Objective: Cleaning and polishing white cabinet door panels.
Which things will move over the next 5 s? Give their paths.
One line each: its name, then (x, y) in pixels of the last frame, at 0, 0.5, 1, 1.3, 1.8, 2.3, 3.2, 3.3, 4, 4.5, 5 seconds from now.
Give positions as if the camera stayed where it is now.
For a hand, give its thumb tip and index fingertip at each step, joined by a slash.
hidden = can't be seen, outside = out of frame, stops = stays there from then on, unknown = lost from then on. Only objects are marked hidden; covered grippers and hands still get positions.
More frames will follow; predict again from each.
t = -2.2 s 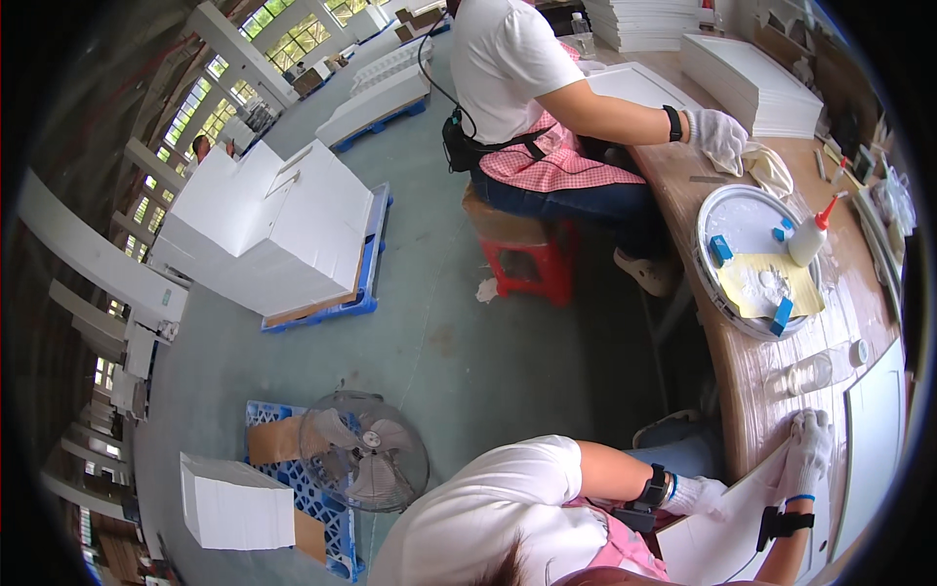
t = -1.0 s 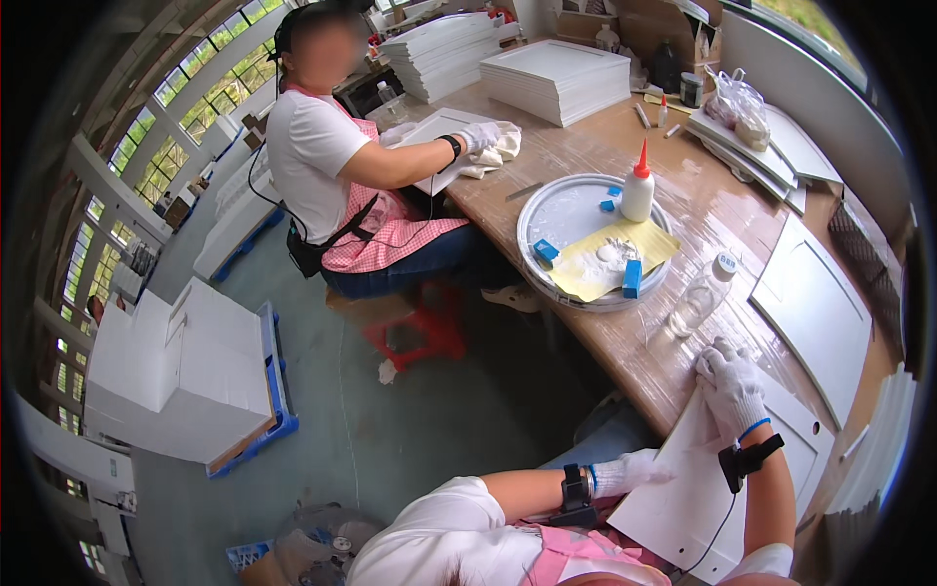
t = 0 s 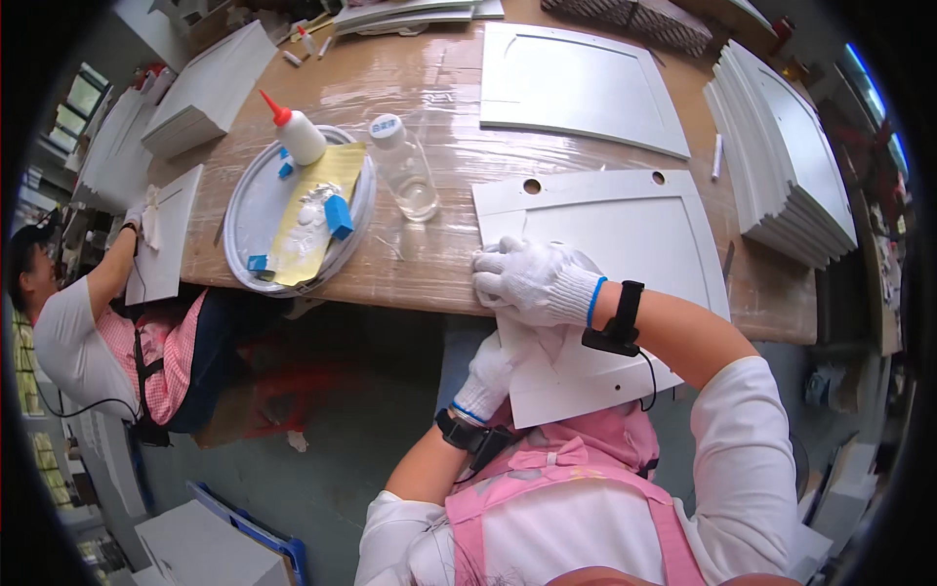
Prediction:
white wiping cloth: (520, 305) (665, 231) (673, 227) (599, 244) (556, 260) (534, 279) (519, 261) (525, 274) (625, 259) stops
clear plastic bottle with white cap: (406, 171) (406, 171) (406, 171) (406, 171) (406, 171) (406, 171) (406, 171) (406, 171) (417, 145) (433, 301) (429, 310)
left hand: (535, 352)/(531, 334) (529, 325)/(543, 331) (526, 338)/(533, 335) (518, 334)/(528, 339) (542, 340)/(540, 347) (553, 339)/(555, 342) (553, 344)/(559, 332) (553, 342)/(557, 332) (454, 165)/(380, 138) (439, 294)/(447, 247) (439, 290)/(451, 254)
right hand: (503, 298)/(500, 292) (664, 192)/(669, 185) (665, 190)/(669, 184) (610, 202)/(612, 195) (553, 221)/(548, 216) (527, 260)/(521, 249) (509, 236)/(503, 232) (519, 249)/(513, 244) (621, 217)/(621, 203) stops

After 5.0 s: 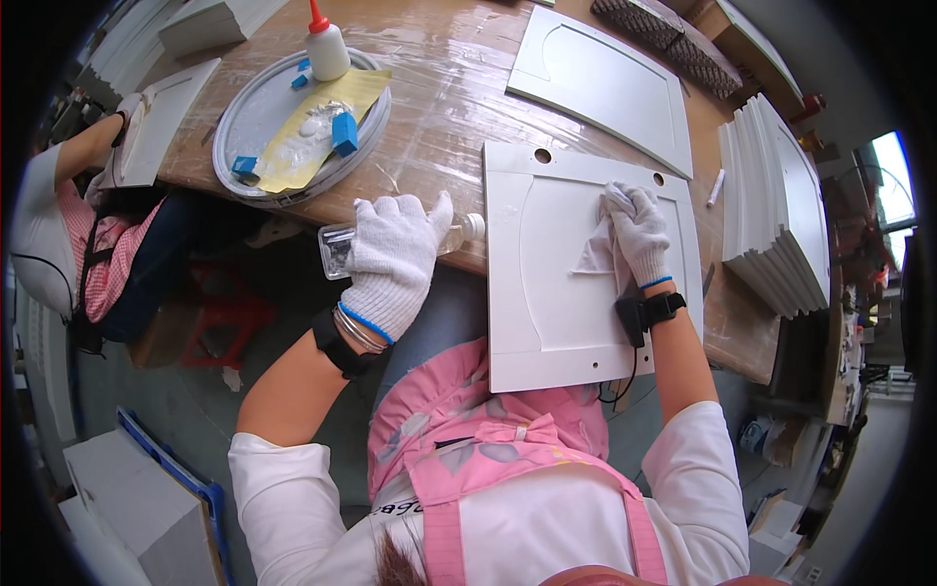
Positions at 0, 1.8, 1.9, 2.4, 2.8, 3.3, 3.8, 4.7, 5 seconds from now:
white wiping cloth: (600, 242) (553, 206) (538, 199) (519, 246) (517, 280) (515, 227) (521, 234) (523, 205) (519, 266)
clear plastic bottle with white cap: (403, 242) (424, 92) stops
left hand: (416, 225)/(438, 191) (464, 237)/(418, 196) (498, 316)/(480, 297) (533, 331)/(537, 326) (542, 330)/(543, 328) (538, 344)/(538, 337) (535, 350)/(538, 339) (528, 345)/(535, 336) (500, 310)/(509, 305)
right hand: (611, 202)/(614, 189) (553, 165)/(548, 146) (528, 161)/(523, 146) (513, 237)/(504, 219) (515, 271)/(506, 247) (504, 196)/(498, 185) (512, 217)/(506, 205) (517, 173)/(514, 165) (523, 232)/(518, 224)

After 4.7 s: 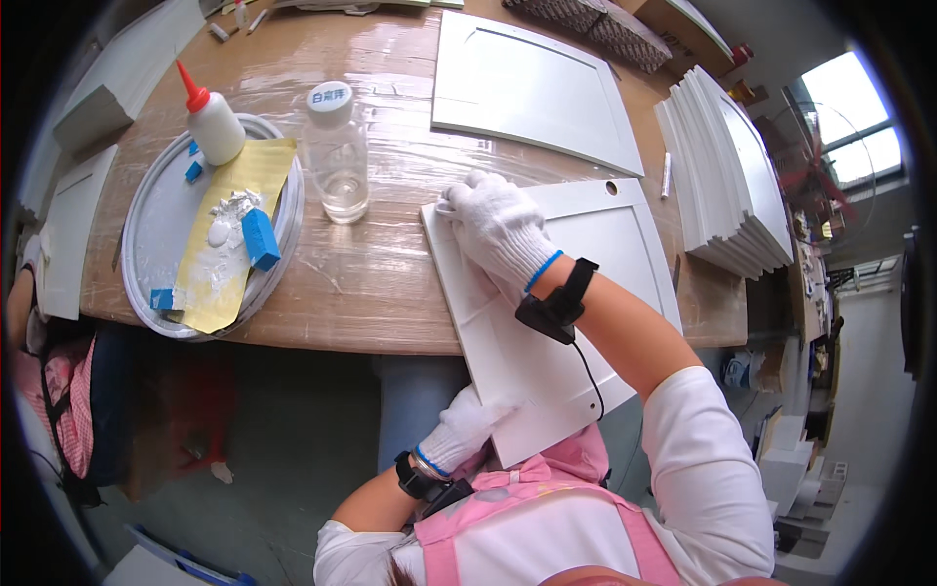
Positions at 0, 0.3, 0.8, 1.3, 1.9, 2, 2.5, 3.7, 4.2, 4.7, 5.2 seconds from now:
white cabinet door panel with hinge holes: (553, 308) (557, 294) (596, 297) stops
white wiping cloth: (471, 256) (489, 335) (713, 341) (728, 304) (747, 239) (751, 253) (741, 245) (762, 273) (760, 275) (758, 272) (762, 286)
left hand: (515, 401)/(517, 385) (477, 375)/(482, 363) (591, 450)/(557, 402) (773, 253)/(773, 208) (733, 225)/(745, 192) (734, 228)/(746, 195) (736, 225)/(745, 193) (727, 219)/(709, 158) (713, 214)/(716, 161) (715, 217)/(719, 167) (713, 227)/(720, 180)
right hand: (457, 223)/(452, 213) (485, 300)/(476, 289) (738, 318)/(740, 310) (747, 287)/(751, 277) (748, 233)/(753, 235) (754, 240)/(760, 243) (748, 242)/(753, 238) (777, 256)/(776, 246) (775, 259)/(774, 248) (775, 261)/(774, 247) (775, 269)/(775, 258)

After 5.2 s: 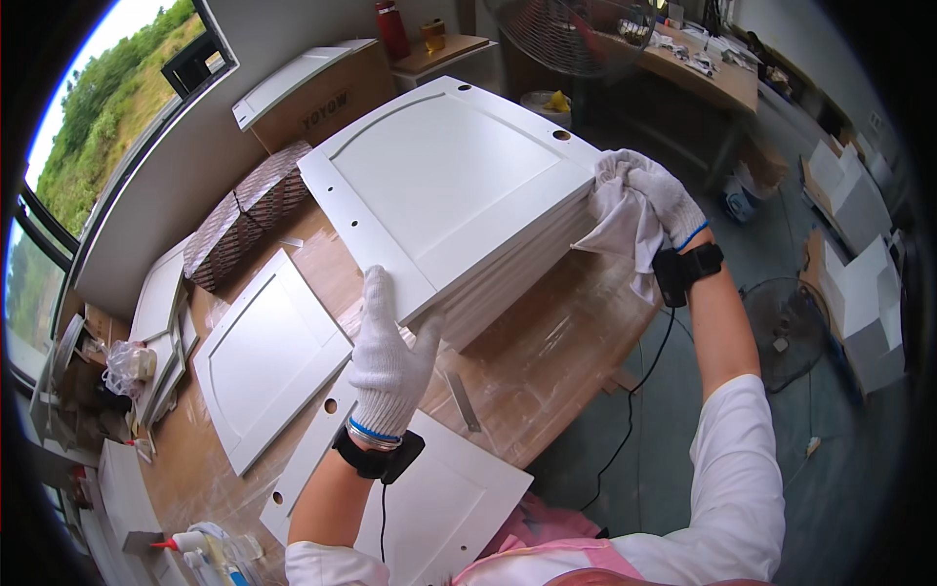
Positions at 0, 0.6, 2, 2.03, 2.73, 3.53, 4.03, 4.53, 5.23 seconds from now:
white wiping cloth: (621, 212) (614, 235) (538, 245) (539, 242) (531, 233) (522, 226) (541, 208) (544, 198) (542, 197)
left hand: (432, 320)/(375, 274) (422, 337)/(363, 275) (466, 259)/(430, 208) (465, 257)/(428, 206) (465, 264)/(429, 201) (460, 262)/(428, 200) (467, 262)/(433, 200) (465, 260)/(433, 201) (475, 262)/(438, 202)
right hand: (616, 170)/(599, 160) (619, 192)/(610, 177) (533, 230)/(550, 233) (534, 231)/(551, 234) (528, 229)/(547, 228) (521, 229)/(536, 221) (541, 223)/(548, 201) (543, 201)/(557, 191) (539, 195)/(557, 187)

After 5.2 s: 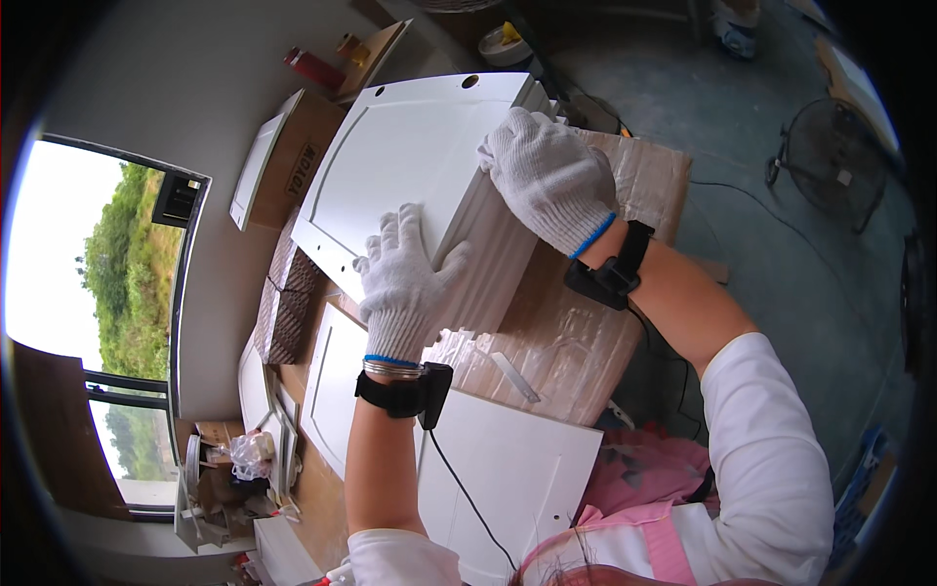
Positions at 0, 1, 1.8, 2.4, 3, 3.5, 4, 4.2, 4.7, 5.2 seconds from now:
white wiping cloth: (489, 152) (489, 178) (503, 178) (494, 192) (523, 294) (571, 235) (532, 356) (560, 237) (560, 307) (482, 140)
left hand: (460, 248)/(403, 211) (451, 250)/(399, 211) (459, 249)/(403, 211) (453, 244)/(398, 210) (437, 273)/(391, 230) (432, 278)/(388, 235) stops
right hand: (483, 153)/(499, 133) (497, 180)/(503, 169) (502, 178)/(517, 167) (492, 192)/(508, 180) (463, 330)/(462, 319) (542, 170)/(551, 152) (495, 331)/(488, 310) (556, 171)/(562, 162) (530, 239)/(523, 228) (448, 258)/(416, 230)

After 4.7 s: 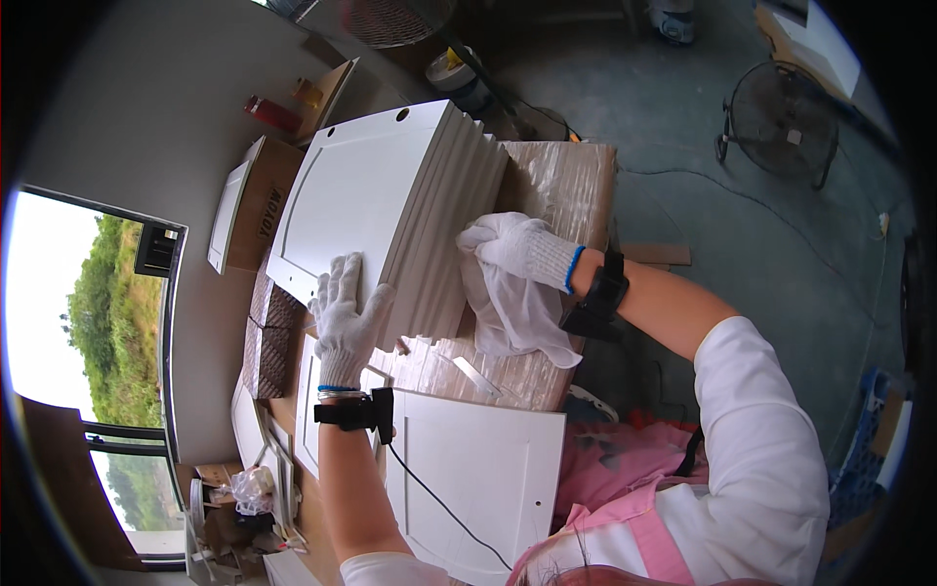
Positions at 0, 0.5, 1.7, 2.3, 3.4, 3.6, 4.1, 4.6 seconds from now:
white cabinet door panel with hinge holes: (461, 481) (461, 481) (461, 481) (494, 462) (486, 464) (484, 466) (490, 456) (509, 471)
white wiping cloth: (509, 305) (412, 166) (523, 353) (442, 404) (535, 547) (485, 496) (539, 366) (478, 530)
right hand: (471, 247)/(467, 239) (396, 272)/(366, 251) (435, 306)/(417, 303) (422, 423)/(398, 387) (560, 552)/(539, 556) (519, 513)/(486, 513) (533, 373)/(506, 353) (510, 528)/(492, 533)

